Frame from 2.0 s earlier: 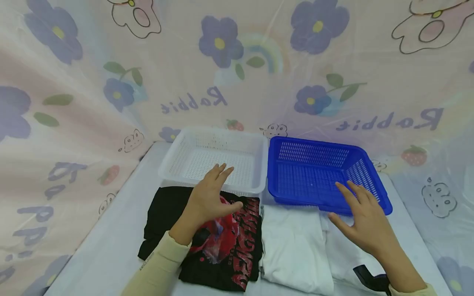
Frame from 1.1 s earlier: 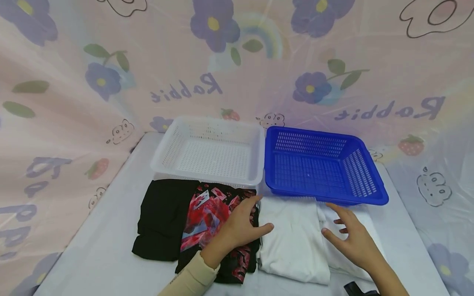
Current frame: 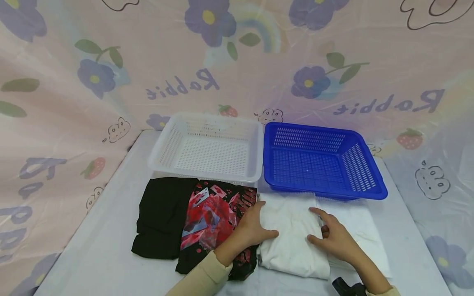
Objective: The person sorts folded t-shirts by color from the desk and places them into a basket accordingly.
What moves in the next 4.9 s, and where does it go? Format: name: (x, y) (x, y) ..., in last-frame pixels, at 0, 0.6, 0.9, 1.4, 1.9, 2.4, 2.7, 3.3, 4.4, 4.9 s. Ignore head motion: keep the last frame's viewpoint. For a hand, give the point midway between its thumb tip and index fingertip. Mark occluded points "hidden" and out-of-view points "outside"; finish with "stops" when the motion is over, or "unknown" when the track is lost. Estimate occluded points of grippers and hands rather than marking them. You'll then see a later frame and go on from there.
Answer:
folded cream-white t-shirt: (293, 235) (294, 235) (293, 234) (295, 236) (299, 237) (311, 219) (315, 189) (311, 152) (315, 163) (315, 167)
left hand: (274, 218) (282, 217) (282, 217) (280, 218) (285, 219) (287, 199) (289, 170) (294, 136) (300, 150) (295, 157)
right hand: (310, 225) (308, 227) (308, 227) (311, 230) (321, 235) (339, 215) (343, 184) (337, 142) (335, 156) (334, 163)

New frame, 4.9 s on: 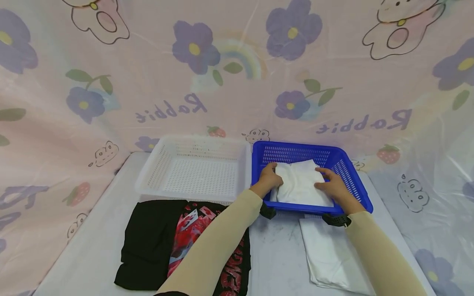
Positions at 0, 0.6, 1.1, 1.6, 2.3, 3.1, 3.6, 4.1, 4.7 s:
folded cream-white t-shirt: (301, 183) (301, 183) (292, 186) stops
folded bright white t-shirt: (331, 253) (331, 253) (331, 253) (331, 253) (331, 253) (326, 266) (332, 265) (342, 261) (328, 217)
left hand: (282, 174) (282, 171) (300, 183) (317, 226) (317, 243) (323, 252) (333, 256) (340, 252) (318, 207)
right hand: (319, 178) (323, 177) (339, 188) (361, 232) (358, 245) (350, 250) (361, 257) (373, 249) (360, 210)

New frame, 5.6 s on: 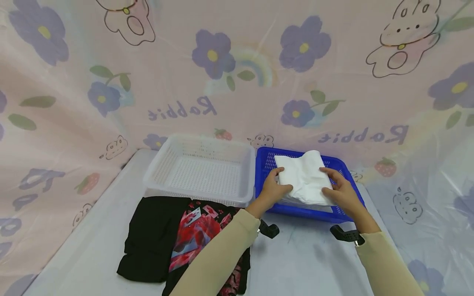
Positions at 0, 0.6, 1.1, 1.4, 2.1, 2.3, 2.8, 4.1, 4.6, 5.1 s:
folded bright white t-shirt: (304, 178) (301, 183) stops
folded black t-shirt with red print: (204, 238) (204, 238) (204, 238) (204, 238) (204, 238) (204, 238) (204, 238) (204, 238) (204, 238) (232, 240)
left hand: (292, 178) (290, 183) (287, 187) (286, 181) (287, 175) (283, 178) (260, 196) (184, 222) (191, 231) (200, 235)
right hand: (325, 179) (319, 184) (316, 189) (318, 184) (317, 178) (312, 183) (297, 197) (261, 234) (250, 238) (238, 240)

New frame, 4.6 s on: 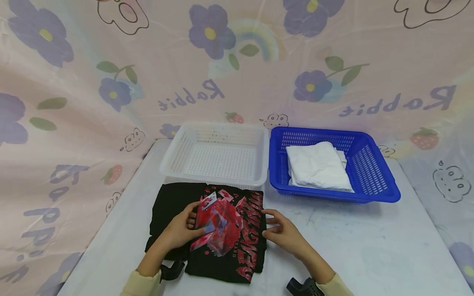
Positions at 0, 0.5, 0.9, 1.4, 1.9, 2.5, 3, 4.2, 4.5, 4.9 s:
folded black t-shirt with red print: (227, 232) (227, 232) (228, 232) (228, 233) (229, 233) (230, 236) (228, 235) (222, 177) (220, 154) (218, 145)
left hand: (205, 218) (214, 221) (215, 222) (218, 223) (219, 221) (220, 223) (215, 220) (205, 164) (203, 141) (204, 132)
right hand: (264, 224) (252, 226) (248, 226) (247, 228) (246, 228) (246, 229) (247, 227) (246, 169) (241, 144) (237, 137)

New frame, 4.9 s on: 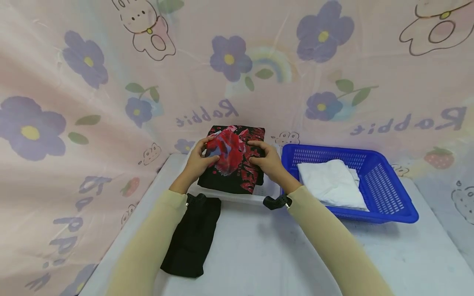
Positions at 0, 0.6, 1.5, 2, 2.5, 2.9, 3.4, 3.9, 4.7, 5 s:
folded black t-shirt with red print: (233, 159) (234, 162) (234, 168) (233, 167) (234, 169) (240, 174) stops
left hand: (218, 146) (219, 154) (220, 166) (221, 171) (220, 167) (220, 155) (210, 166) (197, 187) (173, 209) (171, 214)
right hand: (251, 152) (249, 160) (248, 171) (249, 176) (250, 174) (251, 165) (237, 174) (229, 193) (216, 219) (215, 225)

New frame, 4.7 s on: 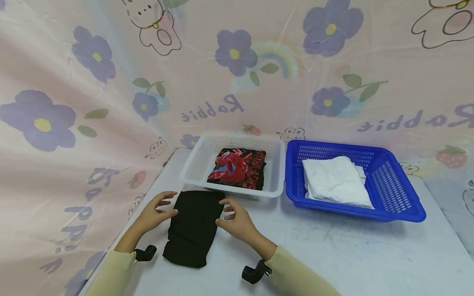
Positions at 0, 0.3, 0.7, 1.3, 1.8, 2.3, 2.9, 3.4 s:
folded plain black t-shirt: (193, 228) (193, 228) (194, 226) (195, 229) (194, 228) (200, 196) (224, 145) (234, 151)
left hand: (177, 203) (176, 207) (180, 209) (191, 215) (188, 217) (189, 188) (216, 131) (227, 139)
right hand: (219, 213) (218, 219) (213, 219) (207, 223) (204, 224) (210, 192) (238, 136) (247, 145)

